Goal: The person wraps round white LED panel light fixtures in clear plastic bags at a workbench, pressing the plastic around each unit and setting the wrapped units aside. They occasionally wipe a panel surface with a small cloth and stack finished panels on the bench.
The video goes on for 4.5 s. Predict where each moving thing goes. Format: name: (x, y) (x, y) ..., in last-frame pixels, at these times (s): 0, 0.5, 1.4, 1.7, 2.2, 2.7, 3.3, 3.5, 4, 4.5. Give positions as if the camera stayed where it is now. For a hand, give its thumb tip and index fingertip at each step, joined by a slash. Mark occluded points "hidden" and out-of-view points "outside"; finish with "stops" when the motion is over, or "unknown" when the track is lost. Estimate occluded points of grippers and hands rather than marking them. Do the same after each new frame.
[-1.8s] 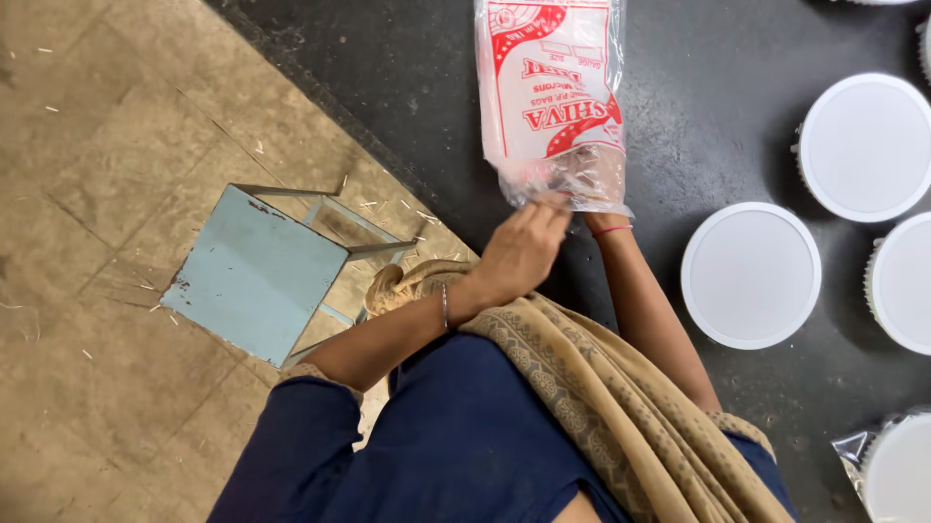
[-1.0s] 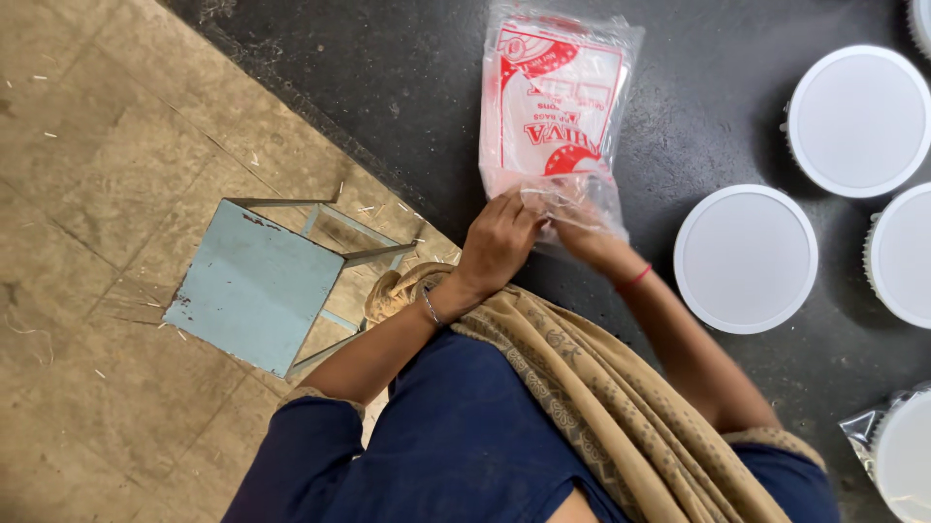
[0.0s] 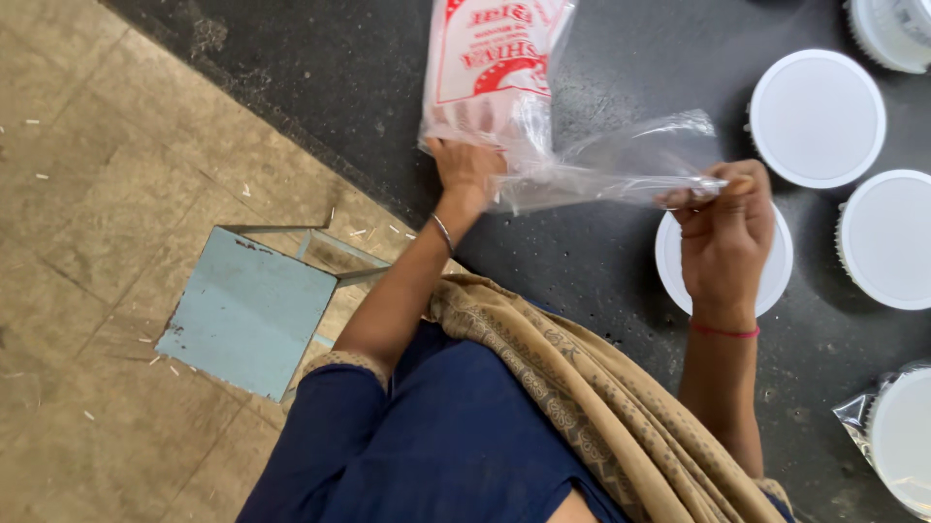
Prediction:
red-printed packet of plastic bags: (495, 70) (460, 50) (480, 125) (496, 136) stops
clear plastic bag: (618, 167) (754, 178) (781, 362) (842, 409) (858, 500) (902, 466) (799, 453) (782, 447) (824, 495) (787, 482)
left hand: (506, 131)/(486, 100) (481, 92)/(457, 46) (542, 176)/(529, 148) (557, 251)/(550, 230) (797, 420)/(801, 410) (841, 462)/(852, 455) (751, 432)/(747, 436) (723, 398)/(694, 412) (788, 454)/(785, 461) (802, 355)/(802, 363)
right hand: (742, 181)/(713, 191) outside/(923, 230) (930, 338)/(901, 349) outside (864, 461)/(899, 440) (870, 456)/(904, 463) (906, 413)/(910, 422) (910, 399)/(877, 418) outside outside/(826, 506)

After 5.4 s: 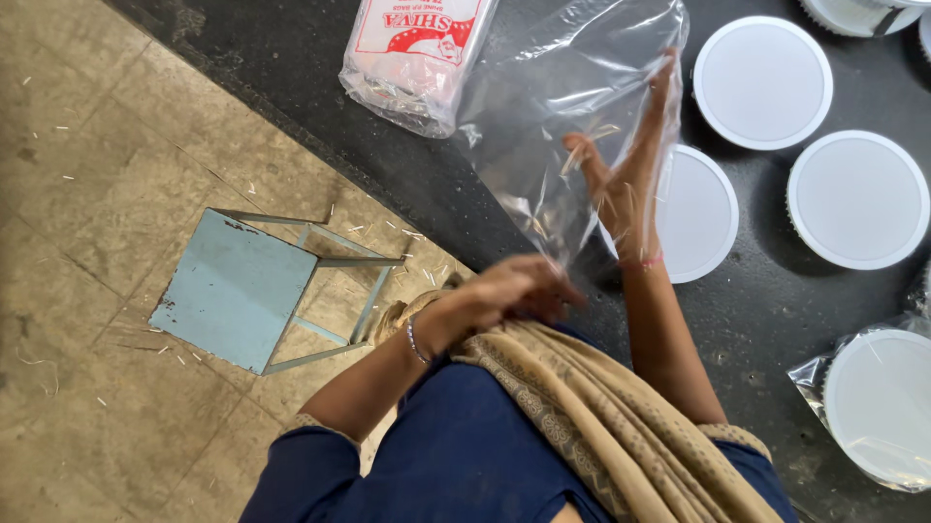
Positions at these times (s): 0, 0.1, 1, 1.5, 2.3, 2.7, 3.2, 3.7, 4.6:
clear plastic bag: (575, 116) (573, 124) (510, 149) (533, 157) (618, 199) (677, 216) (651, 218) (651, 210) (685, 276)
round white LED panel: (669, 212) (669, 212) (669, 212) (662, 210) (654, 270) (646, 231) (618, 201) (617, 194) (621, 293)
left hand: (552, 259)/(565, 275) (463, 177)/(502, 179) (525, 218)/(539, 169) (566, 190)/(573, 170) (687, 265)/(691, 229) (738, 325)/(755, 293) (652, 322)/(681, 252) (636, 251)/(676, 237) (669, 265)/(670, 246)
right hand: (564, 140)/(672, 70) (541, 167)/(651, 78) (533, 224)/(554, 176) (631, 256)/(648, 222) (750, 316)/(742, 302) (741, 292)/(739, 269) (704, 253)/(699, 236) (700, 237)/(689, 220) (727, 272)/(707, 245)

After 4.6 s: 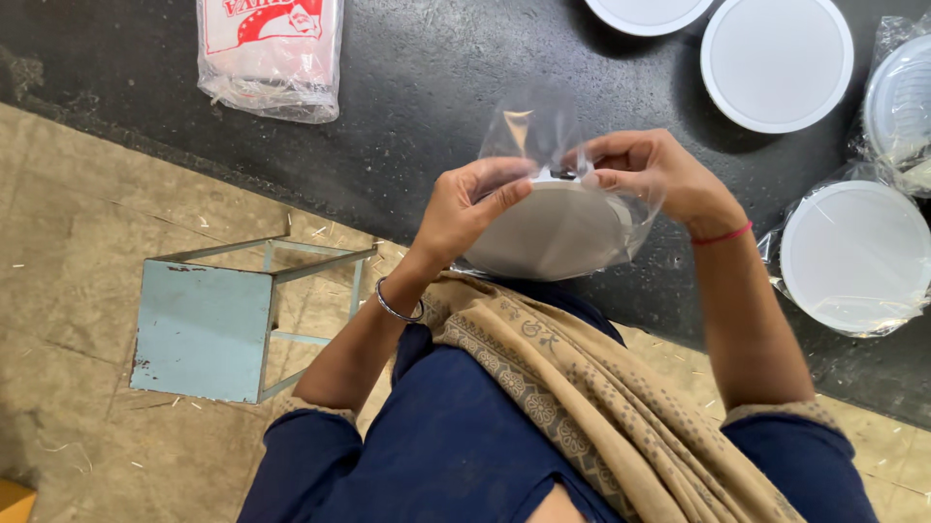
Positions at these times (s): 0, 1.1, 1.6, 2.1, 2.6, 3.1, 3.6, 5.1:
red-printed packet of plastic bags: (271, 51) (271, 51) (271, 51) (271, 51) (271, 51) (271, 51) (271, 51) (307, 19)
clear plastic bag: (553, 196) (552, 223) (551, 221) (546, 226) (567, 240) (542, 240) (545, 236) (881, 231)
round white LED panel: (547, 227) (546, 243) (543, 238) (543, 244) (554, 247) (540, 245) (548, 241) (884, 232)
left hand: (526, 191)/(531, 169) (543, 162)/(539, 148) (610, 245)/(585, 168) (576, 184)/(589, 149) (568, 219)/(583, 193) (566, 192)/(563, 176) (577, 170)/(595, 161) (277, 71)/(252, 41)
right hand: (591, 180)/(570, 156) (578, 200)/(577, 192) (585, 182)/(575, 175) (580, 187)/(580, 185) (591, 185)/(578, 172) (593, 189)/(574, 177) (609, 223)/(619, 180) (501, 170)/(487, 161)

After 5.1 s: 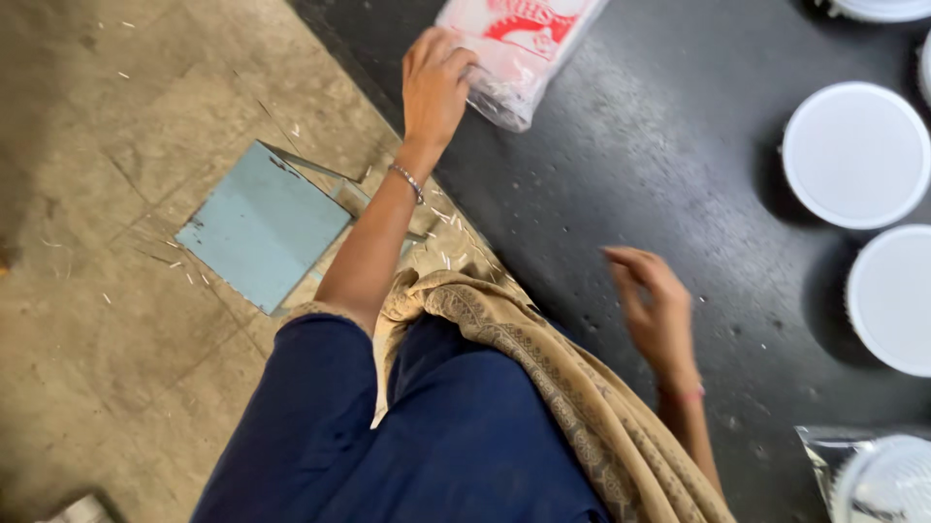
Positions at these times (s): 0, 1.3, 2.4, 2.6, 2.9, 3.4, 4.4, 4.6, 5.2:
red-printed packet of plastic bags: (516, 44) (542, 35) stops
clear plastic bag: hidden (641, 187) (711, 287) (736, 282) (724, 315) (705, 326) (690, 231) (648, 208) (672, 191)
left hand: (477, 75)/(477, 43) (618, 239)/(678, 23) (750, 170)/(739, 173) (764, 171)/(731, 184) (762, 158)/(728, 186) (767, 188)/(820, 169) (637, 155)/(635, 152) (596, 109)/(597, 102) (681, 295)/(724, 255)
right hand: (621, 268)/(612, 252) (685, 160)/(771, 131) (877, 262)/(881, 257) (898, 253)/(864, 268) (923, 272)/(871, 278) (767, 344)/(738, 334) (634, 261)/(723, 194) (628, 298)/(715, 237) (652, 304)/(710, 249)

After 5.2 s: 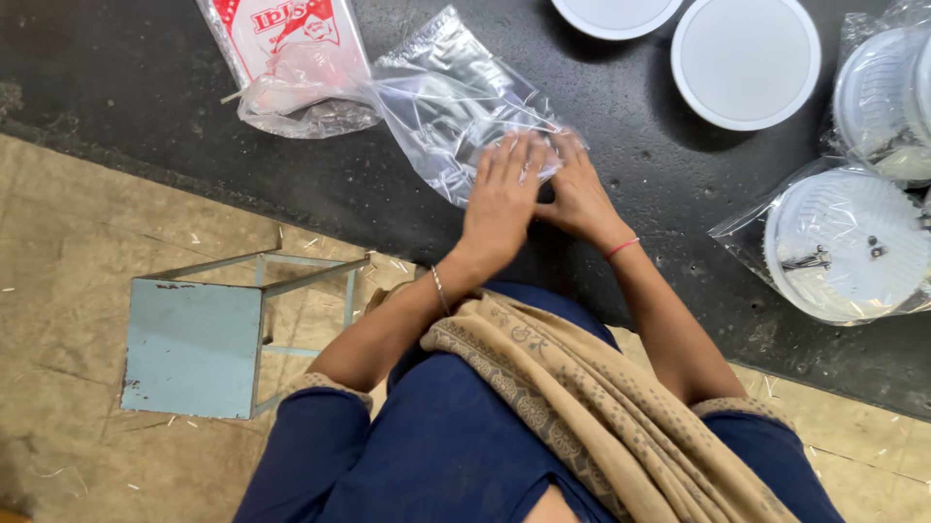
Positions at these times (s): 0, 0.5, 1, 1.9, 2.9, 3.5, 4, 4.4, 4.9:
clear plastic bag: (465, 109) (480, 85) (481, 63) (485, 91) (510, 96) (511, 107) (519, 94) (557, 153) (554, 190)
round white LED panel: (615, 12) outside outside (566, 171) (515, 97) (518, 98) (520, 92) (554, 192) (547, 220)
left hand: (527, 189)/(531, 136) (523, 129)/(524, 99) (526, 88)/(531, 63) (569, 166)/(574, 137) (562, 186)/(572, 153) (465, 174)/(478, 119) (515, 127)/(526, 95) (524, 149)/(522, 125) (544, 159)/(540, 151)
right hand: (521, 208)/(533, 135) (652, 26)/outside outside (641, 144)/(621, 147) (573, 123)/(562, 107) (575, 126)/(569, 109) (579, 147)/(562, 129) (635, 122)/(617, 118) (585, 174)/(571, 157)

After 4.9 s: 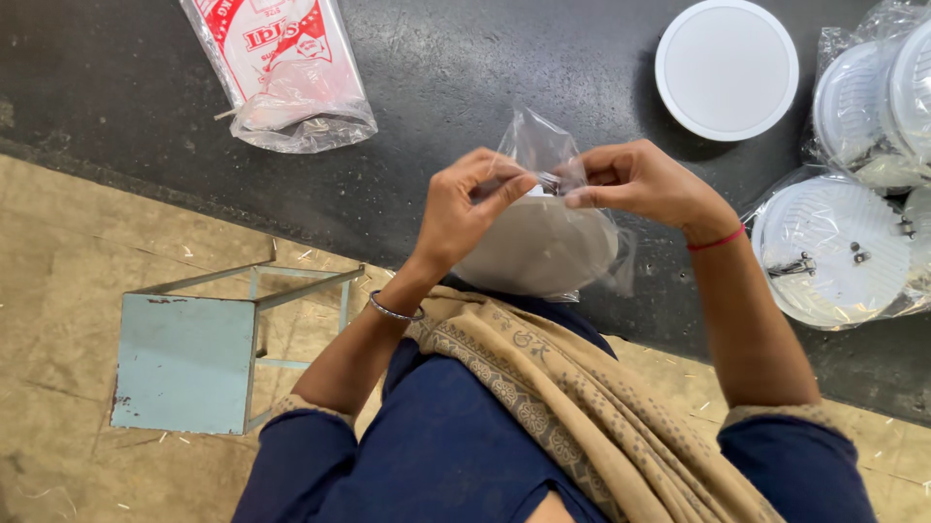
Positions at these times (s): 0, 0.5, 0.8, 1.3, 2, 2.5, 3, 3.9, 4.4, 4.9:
red-printed packet of plastic bags: (284, 67) (284, 67) (284, 67) (284, 67) (284, 67) (284, 67) (284, 67) (284, 67) (284, 67) (264, 57)
clear plastic bag: (541, 215) (557, 234) (558, 240) (546, 236) (535, 241) (556, 248) (621, 247) (860, 243) (832, 234) hidden
round white LED panel: (535, 244) (534, 253) (543, 253) (539, 248) (533, 248) (551, 253) (617, 248) (863, 244) (833, 234) hidden
round white LED panel: (726, 70) (726, 70) (726, 70) (726, 70) (726, 70) (726, 70) (726, 70) (584, 80) (555, 85) (555, 85)
left hand: (530, 185)/(526, 176) (548, 170)/(550, 153) (552, 193)/(558, 168) (590, 240)/(571, 203) (555, 194)/(560, 192) (546, 215)/(560, 202) (612, 99)/(598, 84) (523, 113)/(514, 108) (463, 152)/(455, 131) (283, 140)/(280, 106)
right hand: (572, 199)/(559, 181) (572, 209)/(570, 188) (568, 201)/(562, 177) (576, 195)/(559, 160) (563, 195)/(555, 178) (580, 207)/(558, 184) (687, 242)/(689, 215) outside (803, 195)/(795, 187) (315, 135)/(292, 109)

